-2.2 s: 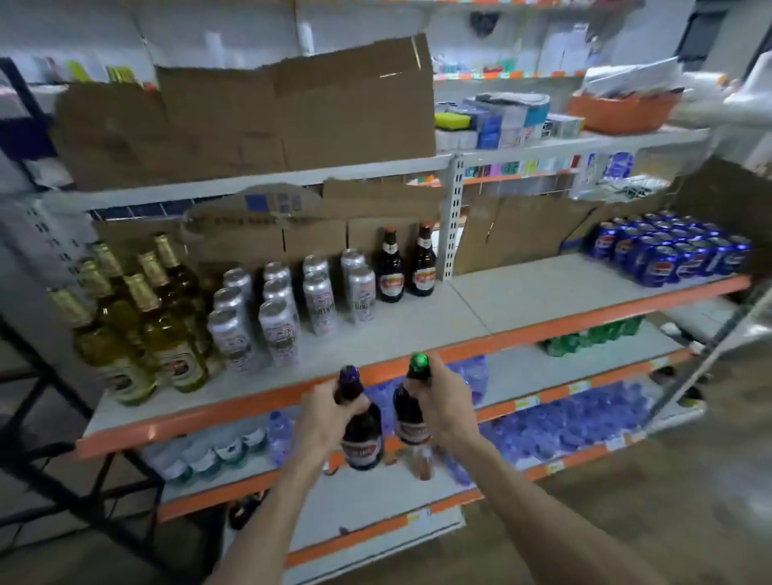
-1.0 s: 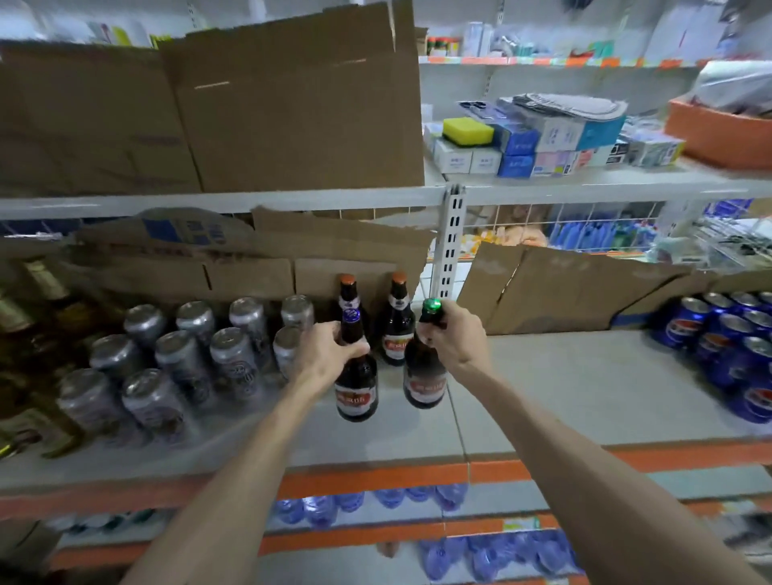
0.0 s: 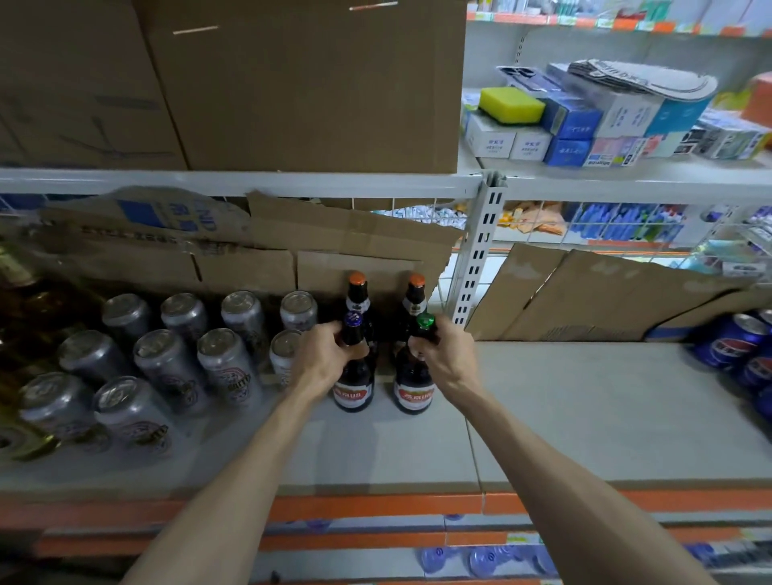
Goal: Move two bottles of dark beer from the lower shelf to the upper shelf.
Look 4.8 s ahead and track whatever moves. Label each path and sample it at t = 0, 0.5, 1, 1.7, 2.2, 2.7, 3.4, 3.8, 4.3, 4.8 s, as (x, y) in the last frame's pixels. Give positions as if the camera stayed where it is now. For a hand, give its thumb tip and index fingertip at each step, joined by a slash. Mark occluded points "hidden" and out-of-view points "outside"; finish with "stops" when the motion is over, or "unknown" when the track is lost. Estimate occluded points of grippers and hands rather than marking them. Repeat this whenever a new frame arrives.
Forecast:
left hand: (368, 347)/(359, 339) (364, 363)/(352, 343) (363, 351)/(355, 333) (362, 349)/(354, 329) (362, 355)/(351, 328) (312, 411)/(303, 384) outside outside outside (145, 570)/(138, 553)
right hand: (414, 341)/(423, 337) (412, 343)/(421, 331) (416, 341)/(423, 335) (414, 340)/(422, 336) (407, 347)/(427, 333) (431, 424)/(451, 411) outside outside outside (186, 556)/(201, 537)

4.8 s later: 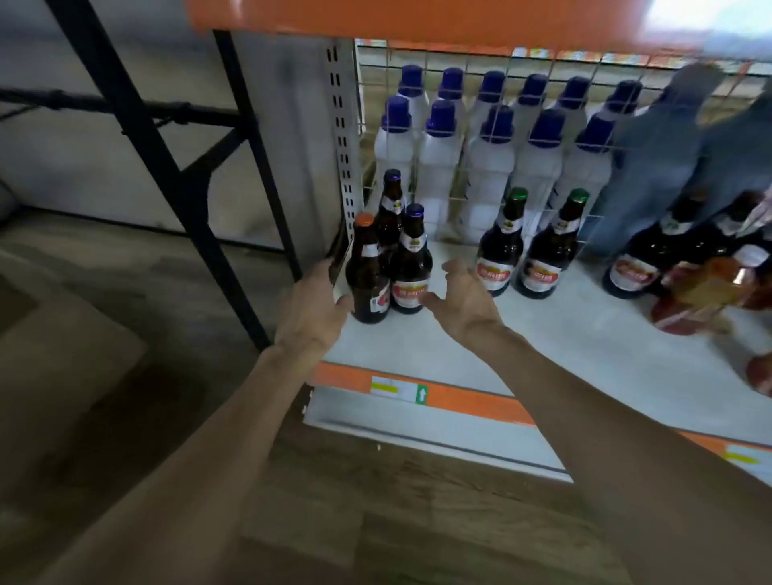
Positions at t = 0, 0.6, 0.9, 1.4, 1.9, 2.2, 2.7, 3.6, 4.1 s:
dark beer bottle with orange cap: (368, 276) (370, 271) (373, 270) (387, 253) hidden hidden hidden hidden hidden
dark beer bottle with blue cap: (410, 265) (409, 263) (410, 266) (502, 272) hidden hidden hidden hidden hidden
left hand: (349, 294)/(332, 267) (381, 241)/(364, 240) (384, 241)/(365, 240) (406, 226)/(390, 218) unknown
right hand: (423, 292)/(445, 271) (399, 231)/(415, 214) (405, 234)/(423, 221) (526, 234)/(525, 210) unknown

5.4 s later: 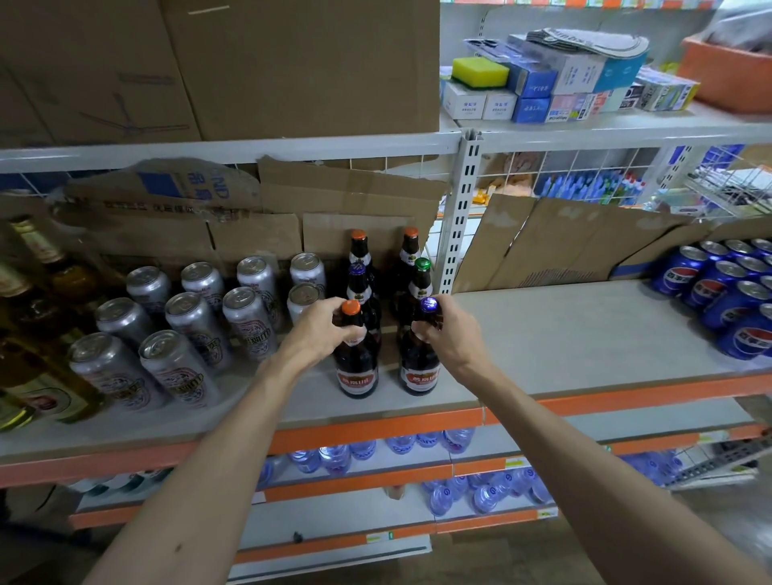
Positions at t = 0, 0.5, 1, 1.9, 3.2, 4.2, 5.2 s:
left hand: (365, 330)/(359, 314) (365, 327)/(357, 309) (365, 329)/(356, 304) (365, 328)/(357, 308) (370, 329)/(361, 305) outside (239, 541)/(236, 524)
right hand: (416, 322)/(425, 309) (414, 319)/(427, 310) (416, 318)/(424, 310) (419, 321)/(426, 313) (417, 331)/(432, 319) outside (267, 527)/(281, 511)

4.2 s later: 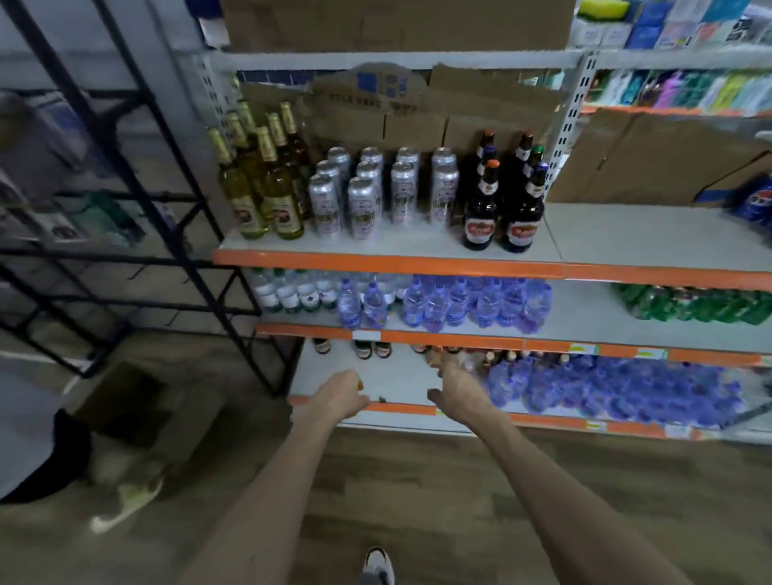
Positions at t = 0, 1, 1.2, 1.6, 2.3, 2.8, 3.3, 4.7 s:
dark beer bottle with green cap: (363, 350) (363, 350) (363, 350) (363, 350) (364, 345) (353, 363) (327, 387) (621, 234)
dark beer bottle with green cap: (382, 350) (382, 350) (382, 350) (382, 350) (380, 343) (377, 373) (375, 395) (681, 257)
left hand: (367, 398)/(357, 387) (351, 375)/(348, 366) (356, 375)/(351, 365) (360, 354)/(355, 346) (366, 336)/(363, 332) (356, 361)/(354, 354) (335, 380)/(335, 365) (637, 208)/(642, 195)
right hand: (427, 393)/(442, 375) (372, 369)/(382, 363) (375, 371)/(384, 364) (378, 353)/(387, 346) (378, 335)/(383, 331) (377, 367)/(380, 360) (373, 378)/(383, 371) (704, 220)/(711, 217)

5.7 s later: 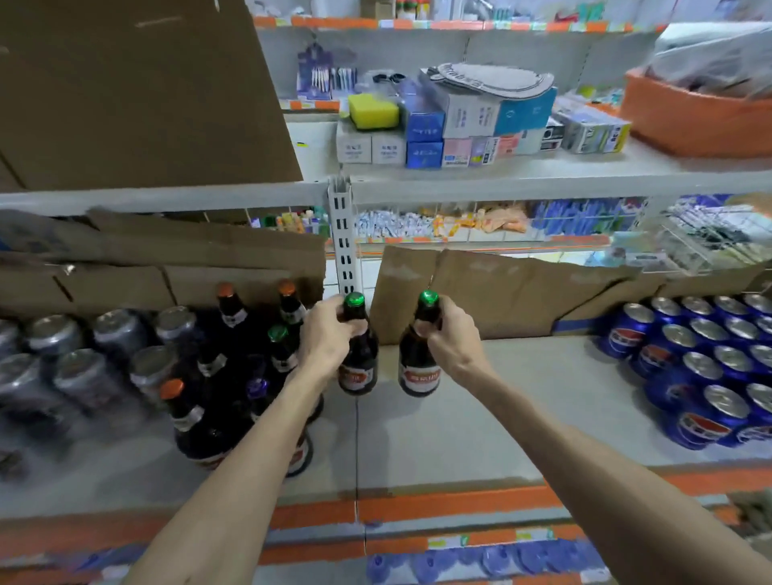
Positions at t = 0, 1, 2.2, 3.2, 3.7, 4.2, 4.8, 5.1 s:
dark beer bottle with green cap: (357, 350) (371, 336) stops
dark beer bottle with green cap: (420, 351) (415, 338) stops
left hand: (365, 324)/(359, 311) (379, 306)/(374, 306) (378, 312)/(370, 303) (385, 324)/(367, 303) (383, 397)/(359, 378) outside outside outside
right hand: (419, 324)/(430, 316) (416, 311)/(421, 302) (413, 306)/(418, 297) (408, 312)/(419, 297) (425, 380)/(436, 374) outside outside outside

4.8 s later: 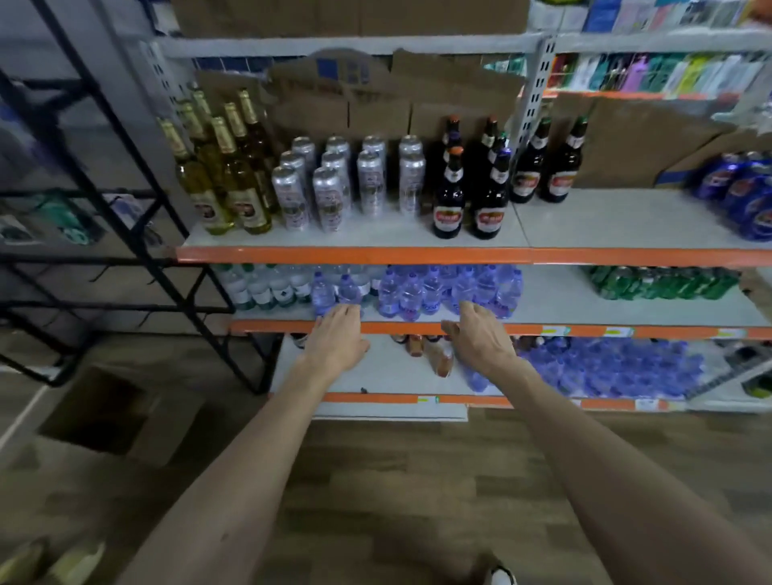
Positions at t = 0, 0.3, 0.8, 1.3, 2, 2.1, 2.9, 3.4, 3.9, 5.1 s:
dark beer bottle with blue cap: hidden hidden (301, 340) (301, 340) (304, 337) (303, 336) (325, 339) (347, 340) (347, 341) (343, 372)
dark beer bottle with orange cap: hidden hidden hidden (398, 327) (398, 327) (398, 327) (398, 327) (398, 327) (398, 329) (415, 388)
left hand: (366, 342)/(356, 307) (332, 340)/(327, 314) (323, 366)/(321, 348) (331, 375)/(329, 361) (303, 334)/(296, 329) (305, 327)/(296, 323) (326, 327)/(322, 326) (351, 328)/(347, 324) (349, 331)/(346, 329) (353, 358)/(348, 353)
right hand: (446, 321)/(461, 316) (382, 318)/(397, 312) (346, 361)/(351, 359) (359, 365)/(365, 359) (366, 353)/(371, 345) (373, 348)/(379, 342) (390, 333)/(396, 324) (393, 324)/(399, 320) (394, 321)/(399, 319) (411, 369)/(420, 361)

